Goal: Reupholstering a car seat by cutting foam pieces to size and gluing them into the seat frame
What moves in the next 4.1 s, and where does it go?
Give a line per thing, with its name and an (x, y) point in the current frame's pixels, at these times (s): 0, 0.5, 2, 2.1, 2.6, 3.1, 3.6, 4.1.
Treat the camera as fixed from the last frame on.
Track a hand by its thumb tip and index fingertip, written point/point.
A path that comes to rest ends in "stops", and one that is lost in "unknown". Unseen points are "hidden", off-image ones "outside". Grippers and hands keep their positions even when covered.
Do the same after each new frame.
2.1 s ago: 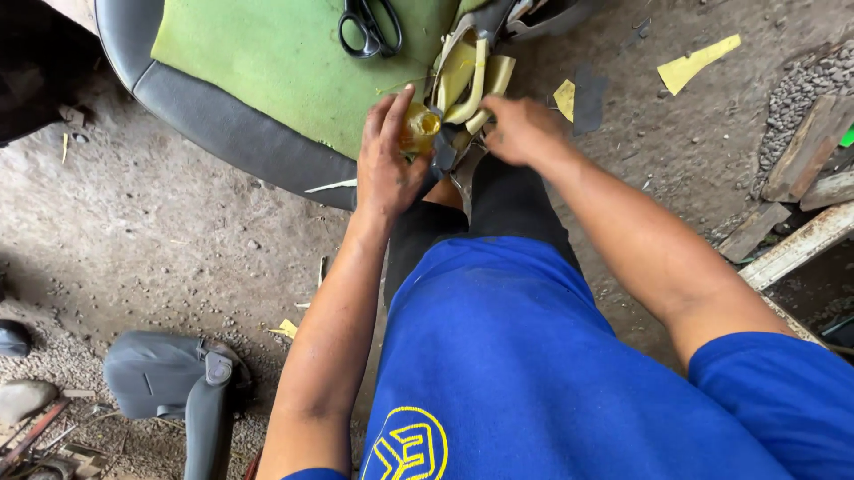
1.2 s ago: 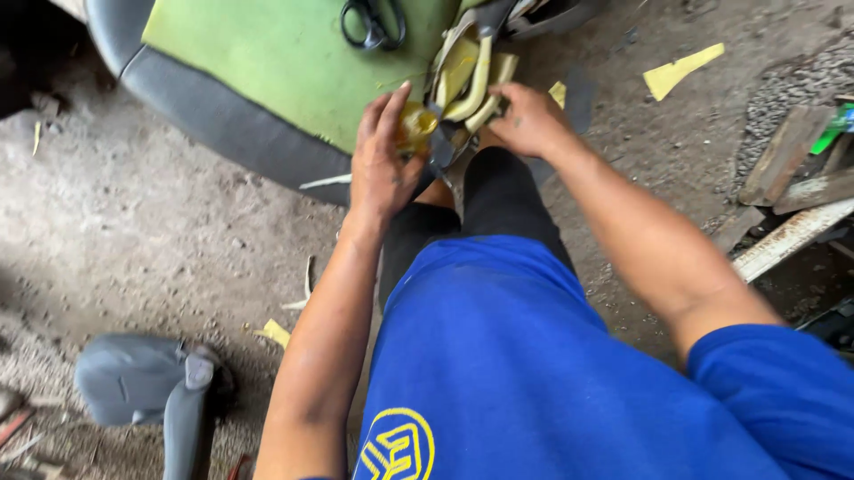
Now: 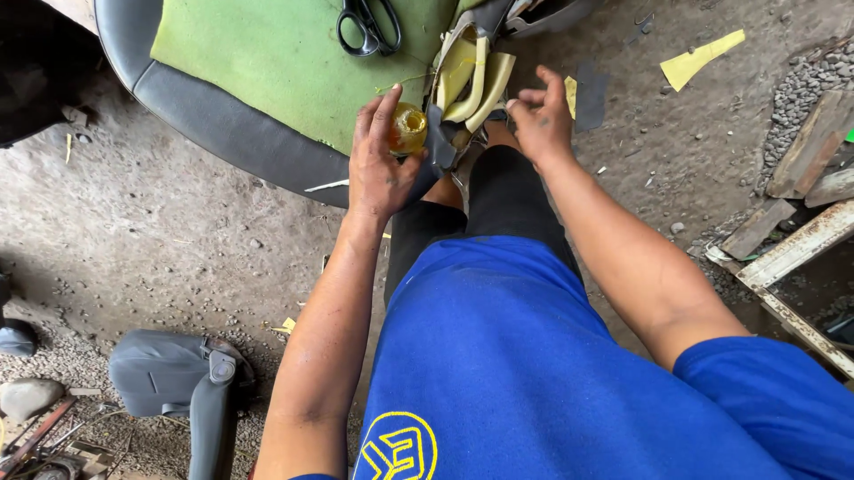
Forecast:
pale yellow foam piece: (494, 87) (458, 70) (450, 77) (446, 83) (464, 73) (463, 87) (457, 95) (458, 92)
right hand: (513, 106)/(537, 69) (468, 102)/(485, 54) (450, 83)/(467, 37) (451, 79)/(468, 35) (457, 114)/(474, 74) (465, 123)/(479, 100) (452, 111)/(471, 102) (448, 122)/(474, 94)

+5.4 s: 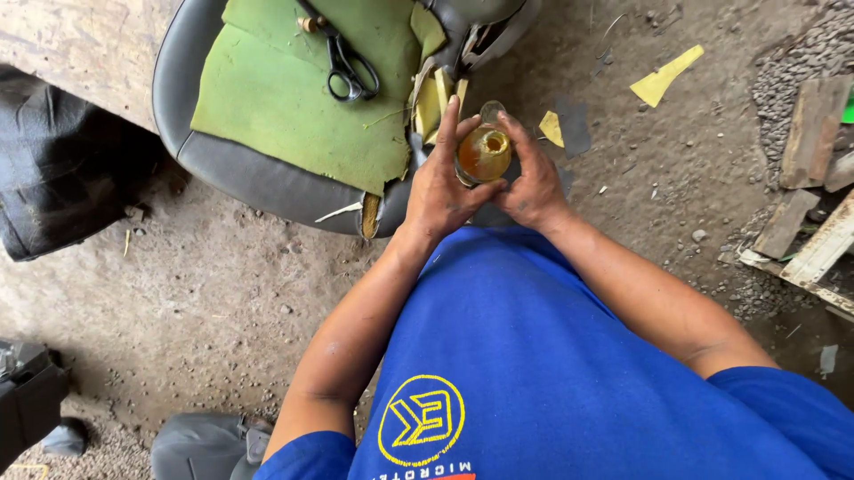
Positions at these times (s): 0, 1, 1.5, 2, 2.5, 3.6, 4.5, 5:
glass bottle of yellow glue: (484, 153) outside outside (583, 103) (608, 234) (713, 204) outside outside
small cork stopper: (308, 24) (308, 33) (367, 66) (576, 170) (612, 353) (708, 297) outside outside
left hand: (501, 188)/(452, 99) (307, 31)/(301, 29) (374, 74)/(354, 72) (575, 168)/(555, 162) (603, 331)/(590, 335) (681, 287)/(681, 274) (609, 271)/(569, 288) unknown
right hand: (487, 180)/(501, 114) outside outside (598, 127)/(565, 72) (621, 246)/(590, 222) (757, 225)/(690, 181) outside outside

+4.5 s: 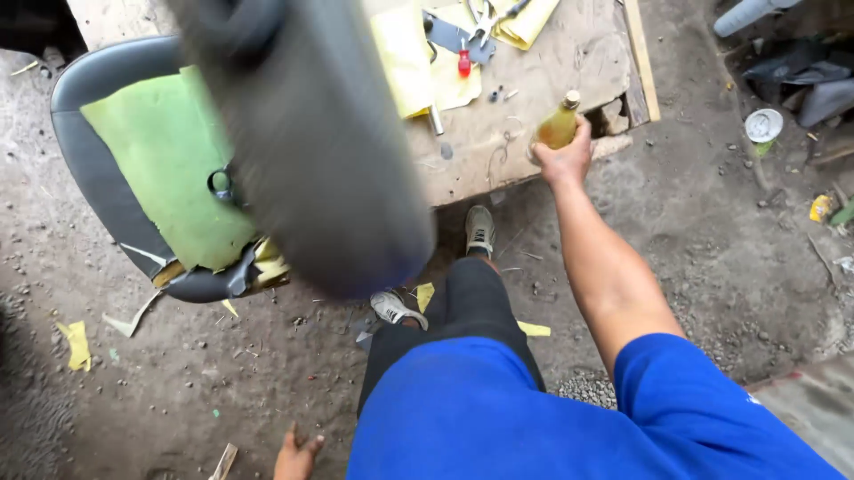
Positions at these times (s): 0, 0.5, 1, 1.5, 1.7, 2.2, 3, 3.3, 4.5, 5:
glass bottle of yellow glue: (558, 128) (564, 88) hidden hidden hidden hidden hidden hidden hidden hidden
small cork stopper: (572, 97) (579, 81) hidden hidden hidden hidden hidden hidden hidden hidden
right hand: (537, 147)/(571, 119) (545, 106)/(591, 77) (498, 194)/(511, 154) (379, 241)/(372, 225) (326, 359)/(319, 347) (305, 371)/(292, 371) outside outside outside outside

